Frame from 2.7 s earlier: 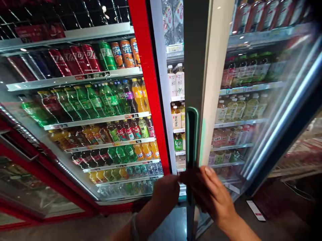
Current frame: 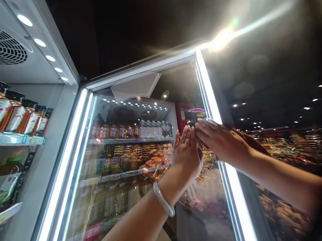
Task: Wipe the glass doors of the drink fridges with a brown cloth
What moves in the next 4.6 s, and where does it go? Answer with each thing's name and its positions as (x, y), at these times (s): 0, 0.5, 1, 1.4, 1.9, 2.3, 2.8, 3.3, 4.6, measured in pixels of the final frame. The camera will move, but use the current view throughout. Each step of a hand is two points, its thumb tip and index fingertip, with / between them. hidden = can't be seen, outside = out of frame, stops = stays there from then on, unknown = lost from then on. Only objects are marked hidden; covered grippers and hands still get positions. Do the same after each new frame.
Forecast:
brown cloth: (214, 135) (194, 122) (187, 117) (188, 120) (182, 117) (166, 120) (153, 125) (139, 128) (105, 142)
white-framed glass fridge door: (148, 161) (154, 164) (145, 160) (137, 157) stops
left hand: (198, 145)/(193, 129) (183, 125)/(179, 112) (178, 118)/(175, 107) (167, 120)/(166, 110) (160, 119)/(159, 108) (152, 121)/(152, 111) (136, 123)/(136, 113) (128, 125)/(128, 115) (100, 143)/(101, 133)
right hand: (206, 138)/(194, 130) (192, 127)/(185, 114) (183, 117)/(182, 104) (180, 118)/(177, 110) (174, 116)/(173, 109) (163, 122)/(159, 114) (150, 127)/(146, 120) (138, 132)/(134, 125) (99, 143)/(97, 136)

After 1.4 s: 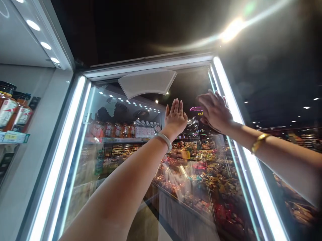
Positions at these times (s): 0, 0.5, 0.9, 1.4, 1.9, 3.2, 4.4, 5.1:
brown cloth: (211, 112) (202, 109) (183, 113) (166, 118) (149, 122) (106, 139) (99, 174) (107, 182)
left hand: (184, 112)/(181, 101) (174, 111)/(172, 99) (165, 113)/(164, 101) (145, 117)/(145, 105) (135, 119)/(135, 106) (100, 141)/(101, 129) (92, 178)/(92, 162) (99, 194)/(96, 178)
right hand: (201, 110)/(196, 100) (192, 107)/(190, 100) (179, 115)/(174, 105) (163, 121)/(157, 113) (148, 127)/(142, 119) (99, 140)/(96, 131) (100, 179)/(95, 172) (104, 198)/(103, 186)

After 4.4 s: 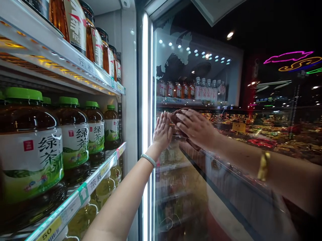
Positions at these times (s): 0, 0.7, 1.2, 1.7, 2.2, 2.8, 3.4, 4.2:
brown cloth: (180, 123) (191, 131) (216, 150) (263, 185) (298, 226) outside outside outside
white-framed glass fridge door: (226, 131) (226, 131) (226, 131) (226, 131) (226, 131) (226, 131) (226, 131) (290, 167)
left hand: (170, 127)/(169, 113) (179, 140)/(176, 126) (204, 156)/(200, 140) (242, 182)/(238, 161) (261, 213)/(259, 189) outside outside outside
right hand: (183, 128)/(176, 121) (190, 144)/(188, 134) (219, 164)/(215, 151) (262, 200)/(257, 183) (296, 240)/(286, 220) outside outside outside

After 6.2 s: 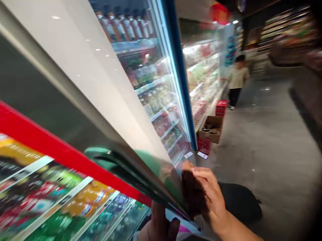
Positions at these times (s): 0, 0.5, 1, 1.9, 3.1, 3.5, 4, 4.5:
brown cloth: (190, 187) (124, 172) (107, 154) (117, 131) (135, 111) (138, 116) (141, 112) (146, 111)
white-framed glass fridge door: (136, 107) (143, 104) (131, 109) stops
right hand: (201, 193)/(190, 180) (128, 175)/(122, 176) (110, 158)/(104, 160) (122, 135)/(114, 133) (138, 120)/(134, 115) (140, 121)/(137, 118) (144, 118)/(141, 113) (147, 117)/(145, 113)

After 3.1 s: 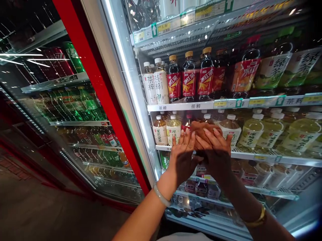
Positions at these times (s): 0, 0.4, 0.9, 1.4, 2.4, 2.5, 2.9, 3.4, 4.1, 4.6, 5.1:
brown cloth: (204, 134) (204, 144) (215, 141) (225, 146) (230, 155) (221, 161) (235, 148) (245, 153) (321, 144) hidden hidden
left hand: (197, 156)/(191, 135) (197, 157)/(190, 138) (204, 158)/(198, 138) (204, 156)/(202, 139) (216, 164)/(205, 143) (214, 164)/(206, 143) (215, 164)/(206, 143) (216, 162)/(206, 142) (290, 156)/(282, 134) outside outside
right hand: (198, 150)/(197, 140) (200, 155)/(199, 146) (212, 154)/(212, 145) (219, 156)/(220, 148) (219, 159)/(221, 151) (214, 163)/(216, 155) (225, 154)/(228, 144) (234, 156)/(239, 146) (314, 155)/(311, 147) unknown

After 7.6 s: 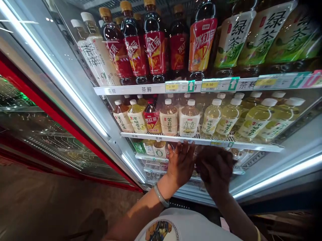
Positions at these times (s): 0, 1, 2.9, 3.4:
brown cloth: (209, 161) (152, 153) (143, 157) (154, 162)
left hand: (188, 157)/(192, 144) (143, 155)/(137, 144) (134, 160)/(128, 149) (137, 162)/(132, 153)
right hand: (205, 164)/(206, 159) (150, 159)/(146, 154) (139, 168)/(135, 163) (148, 167)/(142, 165)

